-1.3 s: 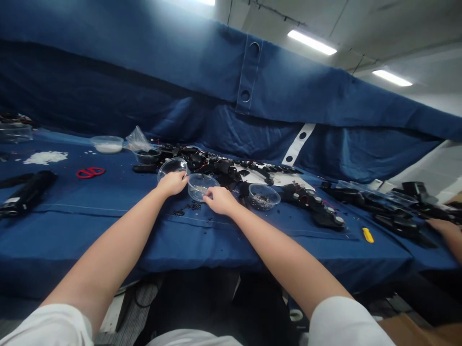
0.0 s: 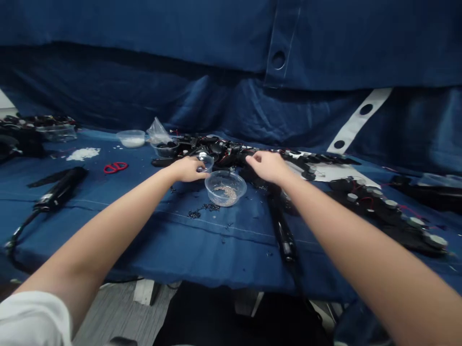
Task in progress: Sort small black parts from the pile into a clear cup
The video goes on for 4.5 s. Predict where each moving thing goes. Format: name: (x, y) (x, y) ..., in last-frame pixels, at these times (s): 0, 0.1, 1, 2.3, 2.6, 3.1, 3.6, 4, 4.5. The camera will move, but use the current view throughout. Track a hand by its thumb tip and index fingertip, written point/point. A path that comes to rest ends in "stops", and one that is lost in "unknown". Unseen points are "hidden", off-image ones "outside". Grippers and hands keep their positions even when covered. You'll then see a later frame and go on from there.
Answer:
rounded black plastic shell: hidden hidden hidden (244, 153) (244, 142) (225, 158) (225, 147) (223, 147) (222, 146)
left hand: (210, 175)/(205, 169) (209, 177)/(204, 167) (201, 169)/(202, 174) stops
right hand: (246, 158)/(249, 165) (249, 153)/(252, 159) (255, 166)/(252, 169) (240, 160)/(249, 150) (240, 152)/(244, 132) (232, 166)/(219, 152) (231, 157)/(221, 141) (228, 157)/(220, 141) (220, 157)/(218, 147)

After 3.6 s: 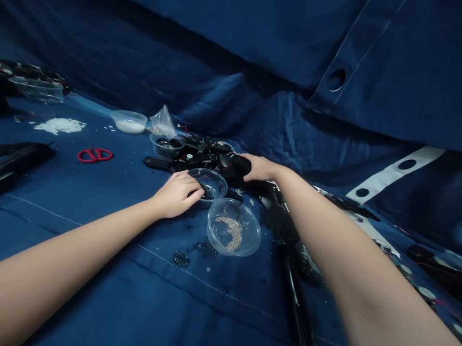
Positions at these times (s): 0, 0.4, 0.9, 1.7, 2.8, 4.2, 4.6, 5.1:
black plastic part with wiring: hidden hidden hidden (255, 175) (257, 177) (270, 176) (283, 173) (289, 191)
right hand: (245, 181)/(236, 156) (240, 180)/(234, 156) (231, 177)/(230, 163) (245, 161)/(246, 162) (247, 166)/(250, 164) (262, 159)/(260, 166) (280, 159)/(278, 162) (279, 179)/(280, 182)

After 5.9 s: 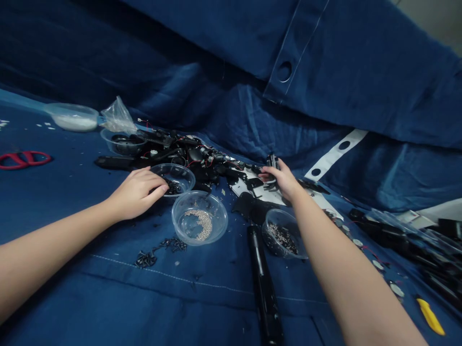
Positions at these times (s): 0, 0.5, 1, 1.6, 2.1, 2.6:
black plastic part with wiring: (271, 169) (253, 177) (249, 173) (267, 177) hidden hidden
flat black plastic cover: (243, 204) (243, 204) (243, 204) (243, 204) (240, 182) (231, 192)
right hand: (261, 169)/(266, 164) (244, 173)/(246, 168) (241, 168)/(246, 165) (258, 174)/(261, 172) (234, 193)/(241, 179) (243, 197)/(245, 183)

